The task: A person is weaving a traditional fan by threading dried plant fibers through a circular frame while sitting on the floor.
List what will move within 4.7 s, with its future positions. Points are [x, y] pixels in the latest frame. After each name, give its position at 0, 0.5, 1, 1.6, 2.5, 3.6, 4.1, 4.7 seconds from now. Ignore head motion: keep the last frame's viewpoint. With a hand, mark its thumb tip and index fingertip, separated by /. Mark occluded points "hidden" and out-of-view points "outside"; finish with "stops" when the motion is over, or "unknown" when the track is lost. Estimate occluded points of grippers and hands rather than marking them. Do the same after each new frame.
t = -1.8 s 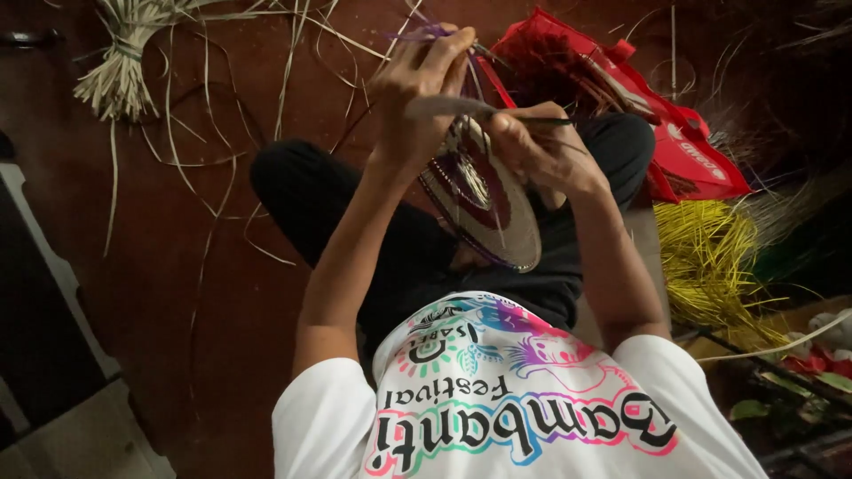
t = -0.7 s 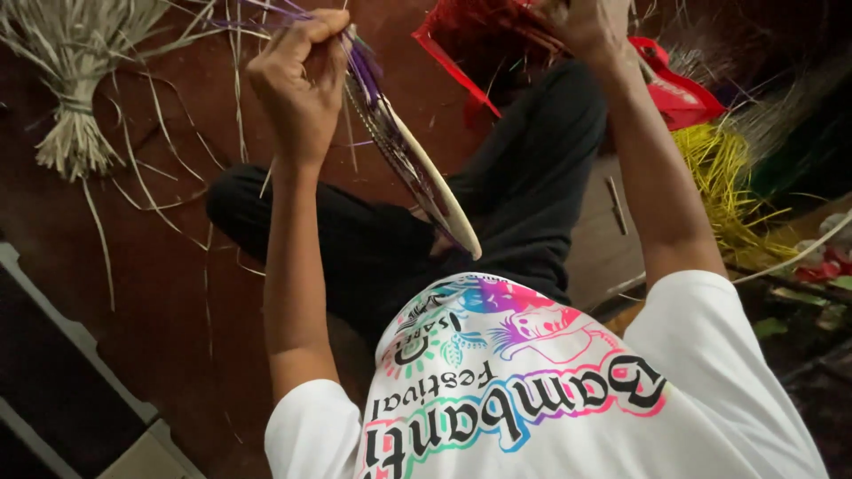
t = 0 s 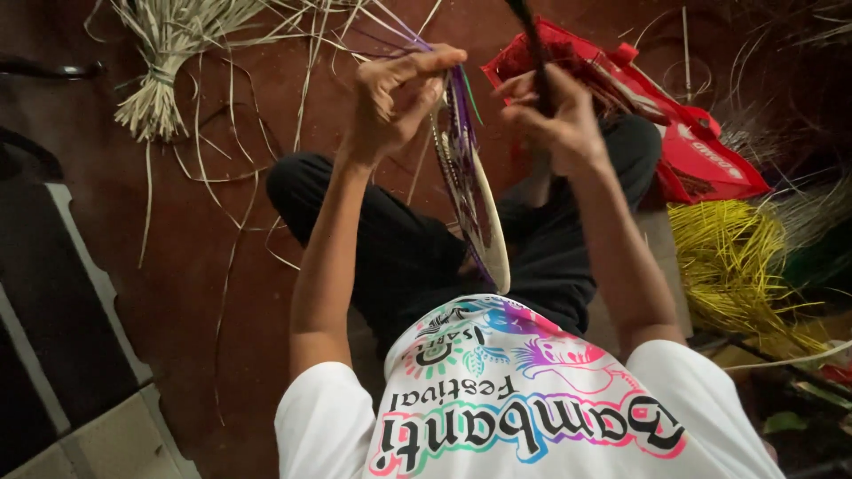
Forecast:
round woven fan with purple handle: [471, 193] [474, 184] [482, 204] [527, 171] [562, 204] [522, 254] [585, 251] [575, 245]
curved knife with long handle: [542, 82] [535, 57] [551, 59] [579, 20] [726, 82] [625, 154] [674, 239] [683, 207]
left hand: [443, 87]/[457, 56] [405, 48]/[397, 12] [441, 57]/[446, 37] [474, 65]/[477, 61] [583, 375]/[662, 372] [616, 131]/[594, 134] [673, 132]/[682, 123] [666, 144]/[615, 157]
right hand: [511, 115]/[520, 97] [494, 82]/[515, 68] [506, 94]/[530, 77] [546, 66]/[553, 37] [646, 125]/[664, 116] [584, 164]/[599, 170] [693, 245]/[658, 257] [648, 195]/[666, 206]

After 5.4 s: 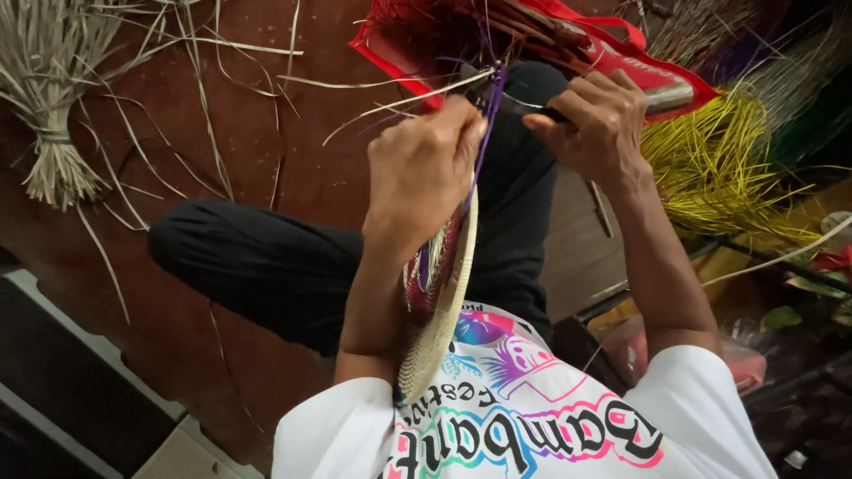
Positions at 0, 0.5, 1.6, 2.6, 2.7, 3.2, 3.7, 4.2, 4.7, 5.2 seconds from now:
round woven fan with purple handle: [439, 273] [437, 271] [443, 270] [443, 292] [444, 288] [436, 259] [441, 262] stops
curved knife with long handle: [566, 114] [562, 99] [548, 98] [529, 92] [532, 104] [586, 135] [592, 134] [592, 115] [588, 106] [580, 106]
purple fiber offcuts: hidden hidden hidden [571, 143] [571, 135] [534, 88] [504, 50] [503, 57] [496, 46] [517, 56]
left hand: [477, 120]/[462, 127] [474, 99]/[460, 109] [487, 90]/[478, 97] [550, 160]/[543, 156] [522, 158]/[520, 158] [405, 68]/[404, 68] [501, 65]/[496, 52] [487, 73]/[478, 75] [483, 62]/[476, 53] [503, 75]/[495, 69]
right hand: [520, 117]/[556, 115] [516, 104]/[555, 102] [501, 104]/[539, 94] [492, 90]/[539, 108] [491, 104]/[535, 111] [545, 138]/[575, 135] [551, 138]/[580, 134] [543, 121]/[583, 116] [536, 111]/[572, 101] [533, 109]/[588, 121]

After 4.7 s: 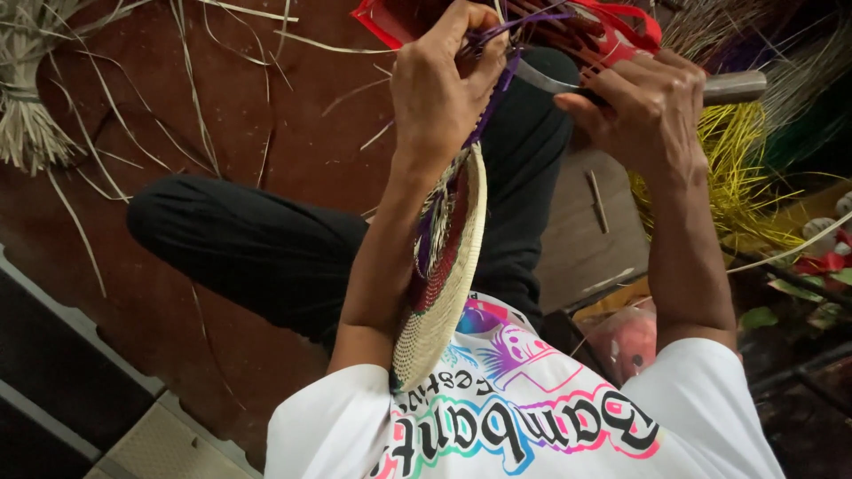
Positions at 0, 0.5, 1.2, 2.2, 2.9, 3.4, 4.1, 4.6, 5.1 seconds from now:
round woven fan with purple handle: [443, 253] [446, 255] [437, 239] [477, 230] [472, 228] [432, 233] [434, 206] [361, 252] [286, 281]
curved knife with long handle: [606, 96] [596, 96] [635, 135] hidden hidden hidden hidden hidden hidden
small pointed wooden stick: [598, 201] [598, 201] [598, 201] [598, 201] [598, 201] [598, 201] [448, 255] [314, 304] [292, 317]
purple fiber offcuts: [519, 24] [541, 36] [308, 47] hidden hidden hidden hidden hidden hidden
left hand: [503, 41]/[497, 30] [524, 57]/[517, 49] [217, 43]/[243, 44] [384, 13]/outside [447, 33]/[421, 11] [443, 101]/[481, 101] [338, 103]/[344, 91] [294, 161]/[298, 155] [256, 404]/[301, 374]
right hand: [551, 98]/[589, 90] [548, 96]/[603, 113] [621, 134]/[620, 150] [631, 173]/[613, 190] [561, 217]/[569, 200] [584, 187]/[608, 175] [650, 122]/[648, 108] [326, 286]/[328, 284] [308, 303]/[308, 303]

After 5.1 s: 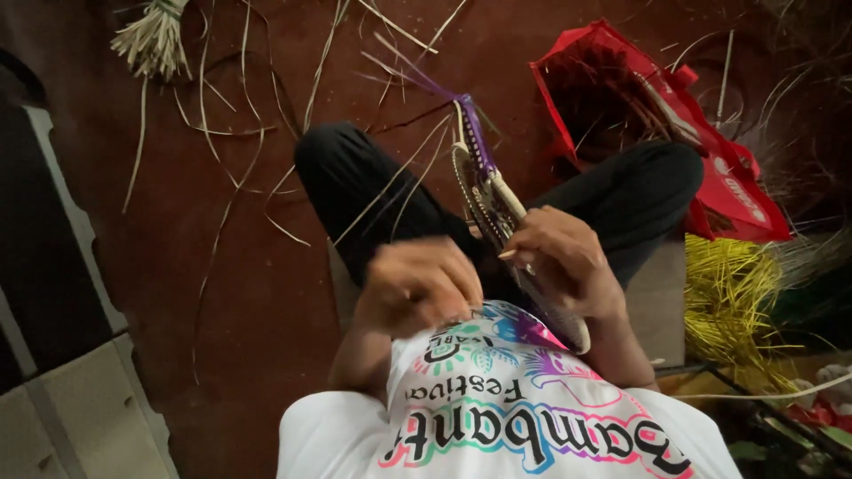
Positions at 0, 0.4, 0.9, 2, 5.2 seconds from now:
round woven fan with purple handle: [503, 226] [501, 231] [506, 240] [531, 237] [513, 232]
small pointed wooden stick: [510, 254] [489, 269] hidden hidden hidden
left hand: [443, 318]/[464, 315] [439, 131]/[428, 89] [434, 119]/[437, 110] [457, 82]/[461, 79] [495, 89]/[496, 79]
right hand: [523, 249]/[505, 254] [504, 274]/[489, 273] [517, 221]/[496, 220] [630, 181]/[634, 162] outside

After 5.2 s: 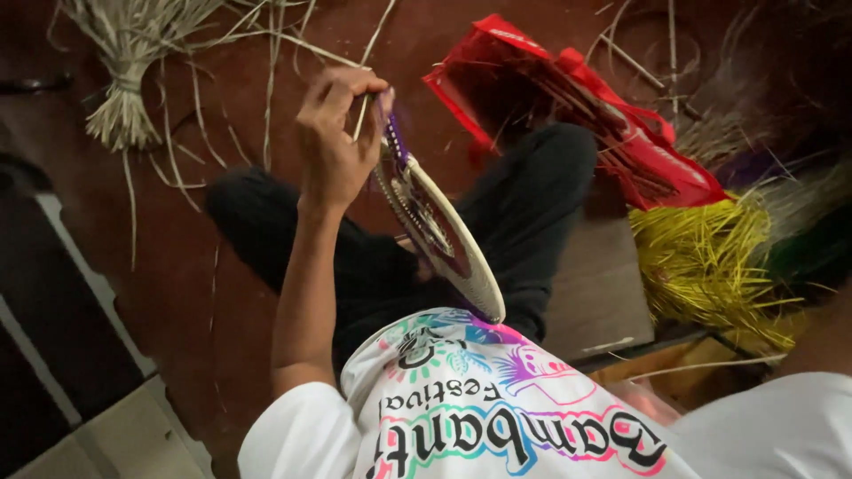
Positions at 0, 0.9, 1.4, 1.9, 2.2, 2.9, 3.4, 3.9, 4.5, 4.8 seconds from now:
round woven fan with purple handle: [437, 229] [382, 227] [377, 235] [381, 236] [397, 230] [427, 211] [424, 215] [424, 222] [440, 243] [449, 250]
small pointed wooden stick: hidden [335, 228] [344, 231] [348, 229] [365, 219] [371, 95] [358, 85] [354, 97] [408, 143] [428, 149]
left hand: [387, 95]/[383, 85] [283, 110]/[279, 101] [266, 128]/[224, 91] [296, 117]/[261, 83] [305, 109]/[298, 84] [338, 69]/[345, 65] [331, 74]/[338, 65] [335, 84]/[340, 78] [374, 137]/[367, 127] [390, 141]/[392, 134]
right hand: [839, 15]/[823, 12] [352, 232]/[327, 229] [355, 237]/[332, 233] [358, 238]/[338, 231] [371, 229]/[355, 220] [379, 118]/[367, 96] [370, 112]/[350, 90] [367, 120]/[353, 97] [420, 154]/[413, 133] [431, 159]/[427, 144]

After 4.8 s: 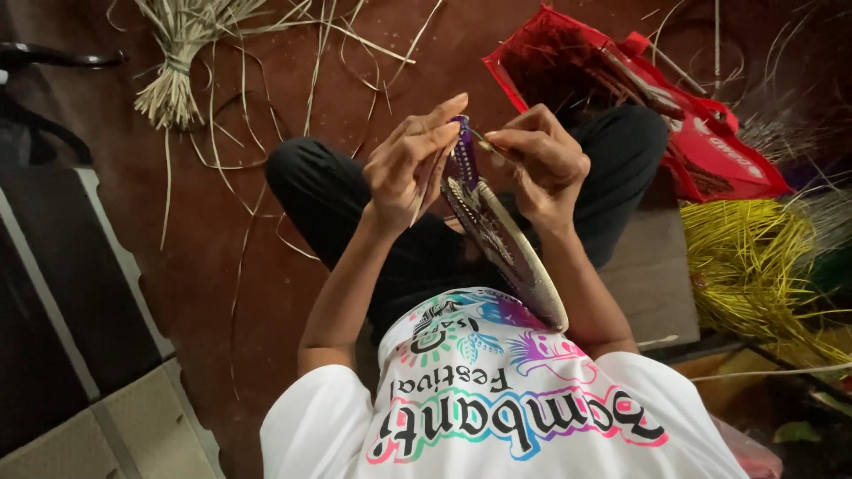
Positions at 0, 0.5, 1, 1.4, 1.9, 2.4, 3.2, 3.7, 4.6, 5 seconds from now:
round woven fan with purple handle: [505, 247] [511, 251] [509, 252] [501, 246] [495, 241] [495, 245] [491, 244] [488, 242] [482, 231] [483, 232]
small pointed wooden stick: [490, 145] [500, 148] [494, 151] [480, 138] [465, 133] [447, 132] [447, 133] [440, 131] [437, 124] [438, 122]
left hand: [456, 135]/[459, 129] [459, 135]/[465, 130] [457, 138]/[460, 131] [448, 125]/[448, 123] [458, 122]/[443, 108] [429, 149]/[422, 149] [431, 145]/[431, 157] [443, 172]/[435, 163] [414, 105]/[409, 106] [418, 105]/[412, 101]
right hand: [493, 156]/[488, 141] [490, 150]/[488, 140] [481, 153]/[480, 140] [467, 139]/[468, 128] [461, 149]/[461, 132] [455, 150]/[450, 136] [451, 142]/[449, 135] [447, 152]/[445, 134] [440, 138]/[443, 125] [442, 135]/[444, 124]

